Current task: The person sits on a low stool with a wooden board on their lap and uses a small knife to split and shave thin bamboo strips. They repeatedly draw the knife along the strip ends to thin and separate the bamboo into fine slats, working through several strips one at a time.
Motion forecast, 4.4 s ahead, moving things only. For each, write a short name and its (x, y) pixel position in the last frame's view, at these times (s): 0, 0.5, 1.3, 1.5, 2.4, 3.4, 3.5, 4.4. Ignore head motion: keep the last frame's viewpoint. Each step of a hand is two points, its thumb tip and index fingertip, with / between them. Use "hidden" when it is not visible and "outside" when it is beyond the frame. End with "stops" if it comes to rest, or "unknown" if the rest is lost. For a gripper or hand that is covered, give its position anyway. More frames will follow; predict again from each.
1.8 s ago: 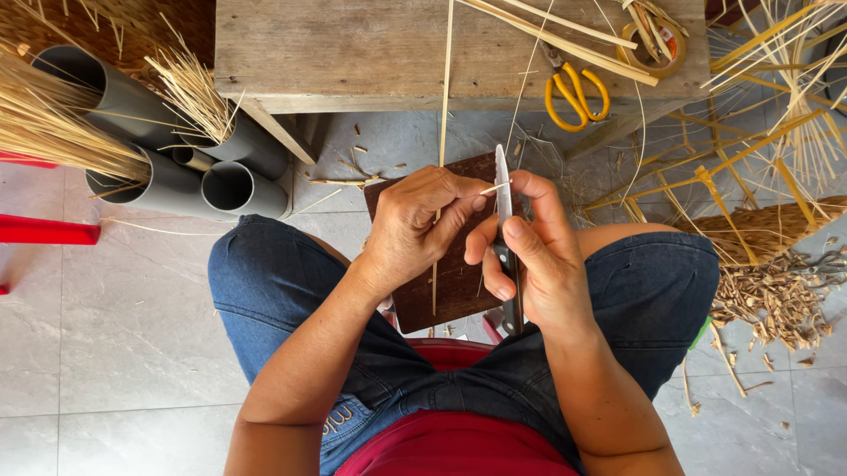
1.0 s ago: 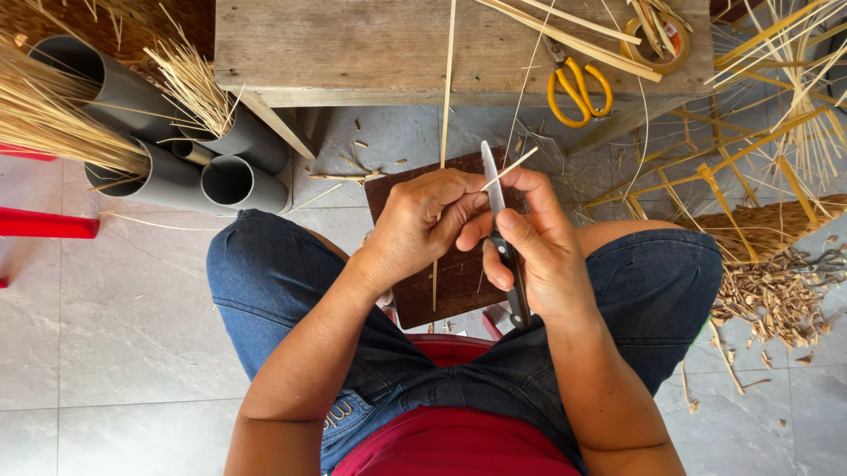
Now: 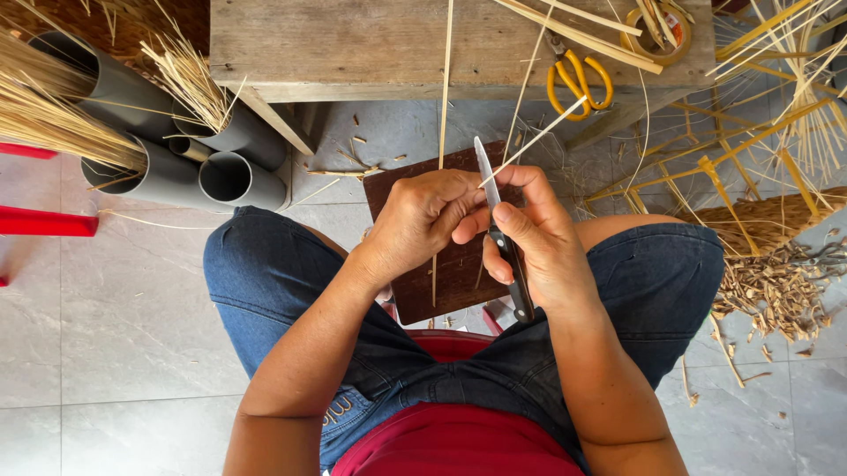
small black-handled knife: (500, 229) (500, 227) (507, 223) (501, 222) (495, 227) (753, 222) (690, 216) (521, 233)
thin split bamboo strip: (484, 182) (486, 180) (492, 176) (492, 173) (519, 147) (672, 119) (675, 139) (577, 179)
left hand: (480, 202)/(485, 187) (479, 199)/(484, 180) (477, 199)/(482, 188) (476, 198)/(485, 181) (474, 198)/(479, 183) (427, 168)/(441, 167) (451, 186)/(467, 194) (487, 260)/(498, 281)
right hand: (504, 200)/(491, 180) (503, 198)/(491, 182) (511, 191)/(495, 179) (507, 193)/(493, 179) (500, 195)/(486, 185) (781, 241)/(762, 200) (664, 227)/(650, 212) (521, 245)/(525, 209)

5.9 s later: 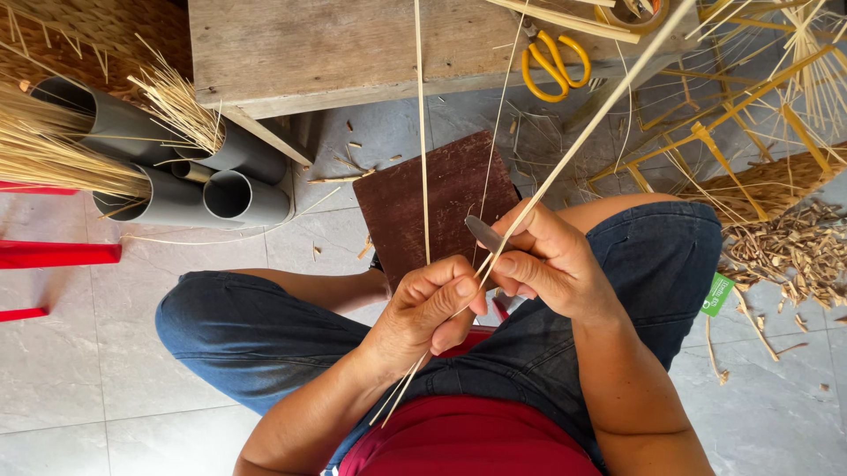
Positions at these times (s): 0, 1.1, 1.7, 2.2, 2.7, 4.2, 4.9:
small black-handled knife: (496, 245) (504, 231) (527, 215) (497, 230) (547, 208) (507, 211) (599, 183)
thin split bamboo strip: (540, 193) (532, 202) (513, 229) (504, 227) (513, 241) (470, 258) (434, 294)
left hand: (461, 280)/(471, 310) (482, 262)/(495, 289) (449, 310)/(462, 337) (485, 252)/(496, 270) (455, 314)/(466, 333) (463, 275)/(479, 288) (415, 310)/(429, 328)
right hand: (501, 258)/(494, 241) (511, 243)/(509, 226) (527, 222)/(520, 215) (503, 241)/(497, 228) (544, 207)/(535, 201) (509, 216)/(506, 211) (608, 140)/(598, 142)

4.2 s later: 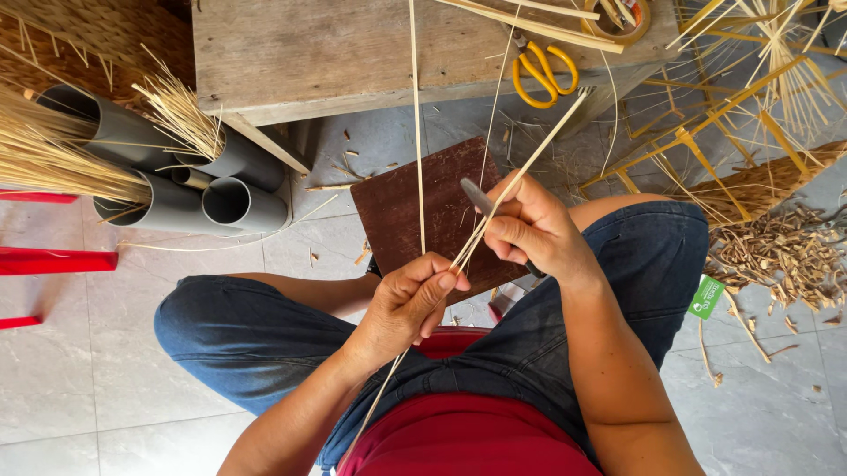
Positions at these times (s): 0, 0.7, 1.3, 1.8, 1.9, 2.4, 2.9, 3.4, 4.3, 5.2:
small black-handled knife: (492, 214) (580, 187) (426, 262) (481, 203) (476, 199) (443, 231) (442, 224) (459, 259) (471, 347) (556, 426)
thin split bamboo strip: (459, 262) (424, 298) (402, 210) (451, 212) (448, 213) (369, 171) (382, 165) stops
wider bamboo strip: (418, 130) (418, 130) (418, 130) (418, 130) (418, 130) (418, 130) (411, 134) (402, 153) (394, 351) outside
left hand: (450, 276)/(465, 289) (403, 312)/(418, 329) (391, 139)/(408, 139) (435, 235)/(448, 238) (445, 251)/(459, 252) (375, 171)/(384, 170) (389, 180)/(386, 166) (365, 197)/(352, 177) (503, 471)/(529, 462) outside
right hand: (494, 218)/(491, 214) (588, 145)/(578, 148) (398, 266)/(391, 261) (451, 195)/(448, 193) (448, 190)/(446, 190) (421, 212)/(424, 202) (416, 212)/(416, 215) (433, 251)/(424, 252) (444, 356)/(446, 366) (563, 410)/(537, 347)

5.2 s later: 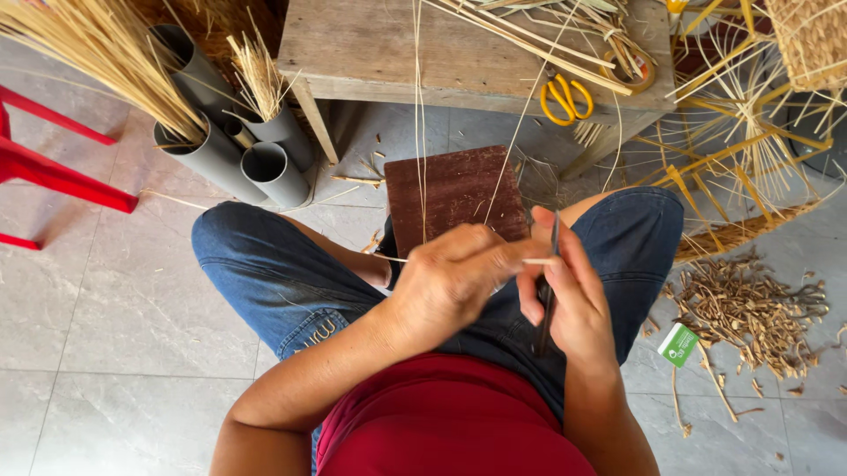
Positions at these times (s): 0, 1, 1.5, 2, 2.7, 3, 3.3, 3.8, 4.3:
small black-handled knife: (548, 284) (513, 314) (509, 309) (514, 312) (520, 321) (509, 317) (509, 318) (507, 315) (505, 299)
wider bamboo strip: (523, 262) (491, 253) (495, 252) (498, 257) (494, 258) stops
left hand: (508, 271)/(546, 244) (475, 266)/(500, 237) (469, 265)/(500, 237) (489, 272)/(503, 244) (489, 270)/(496, 246) (487, 270)/(497, 246) (487, 271)/(496, 248) (479, 271)/(495, 245) (472, 268)/(492, 242)
right hand: (556, 263)/(541, 221) (525, 294)/(510, 236) (521, 289)/(504, 243) (533, 289)/(510, 237) (541, 299)/(504, 246) (526, 294)/(500, 242) (526, 295)/(501, 244) (520, 294)/(499, 248) (521, 272)/(500, 250)

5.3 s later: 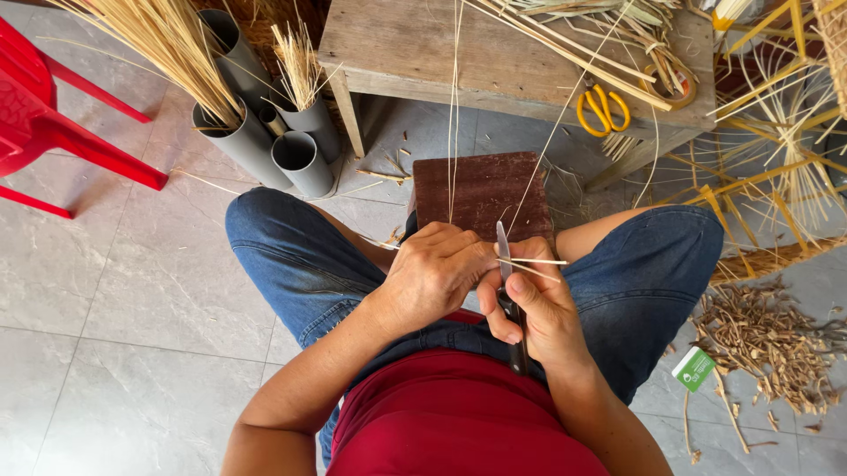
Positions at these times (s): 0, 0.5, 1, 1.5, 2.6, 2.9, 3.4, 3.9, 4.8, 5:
small black-handled knife: (511, 295) (459, 372) (403, 356) (422, 365) (534, 239) (541, 225) (632, 221) (640, 213) (728, 257) (688, 236)
wider bamboo strip: (503, 260) (474, 270) (419, 265) (425, 230) (530, 231) (532, 223) (552, 234) (562, 230) (458, 235) (430, 180)
left hand: (488, 272)/(499, 256) (445, 360)/(428, 360) (384, 365)/(410, 387) (390, 406)/(394, 419) (447, 296)/(471, 298) (483, 274)/(493, 302) (439, 294)/(452, 302) (475, 262)/(481, 286) (389, 258)/(397, 280) (393, 213)/(412, 221)
right hand: (519, 278)/(502, 256) (464, 377)/(461, 369) (413, 370)/(400, 347) (413, 388)/(408, 345) (530, 234)/(542, 206) (531, 228)/(541, 201) (625, 205)/(632, 187) (627, 208)/(637, 188) (775, 204)/(774, 187) (708, 208)/(697, 190)

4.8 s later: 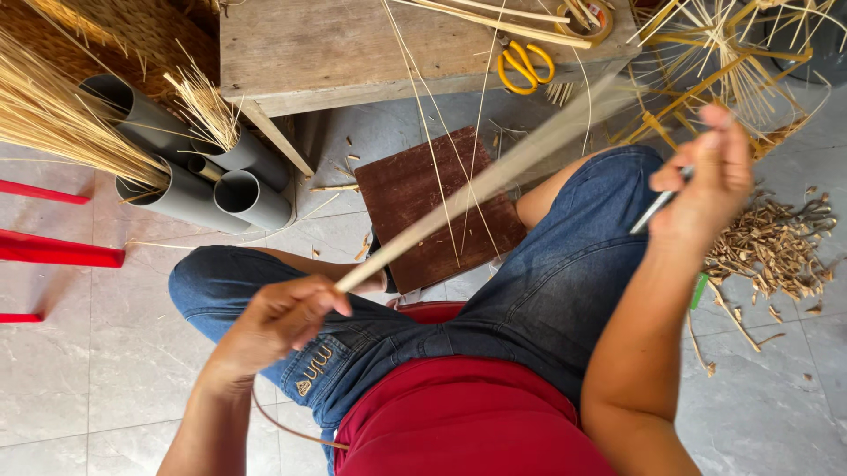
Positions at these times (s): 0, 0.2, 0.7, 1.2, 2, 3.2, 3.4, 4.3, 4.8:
small black-handled knife: (672, 192) (625, 183) (435, 201) (515, 151) (493, 166) (467, 219) (475, 222) (458, 254) (458, 256)
wider bamboo strip: (397, 246) (349, 201) (416, 170) (503, 123) (470, 139) (380, 156) (409, 181) (431, 192) (431, 199)
thin bamboo slat: hidden hidden (429, 55) (407, 121) (417, 118) (345, 125) stops
left hand: (331, 292)/(348, 311) (319, 246)/(344, 247) (422, 107)/(435, 97) (392, 66)/(396, 63) (437, 115)/(441, 108) (384, 168)/(380, 135) (409, 191)/(409, 158) (415, 215)/(427, 184) (418, 220)/(427, 189)
right hand: (702, 127)/(698, 109) (636, 150)/(622, 133) (409, 198)/(403, 198) (501, 123)/(491, 126) (471, 146)/(463, 157) (466, 199)/(441, 178) (482, 213)/(462, 157) (461, 235)/(444, 189) (459, 235)/(446, 198)

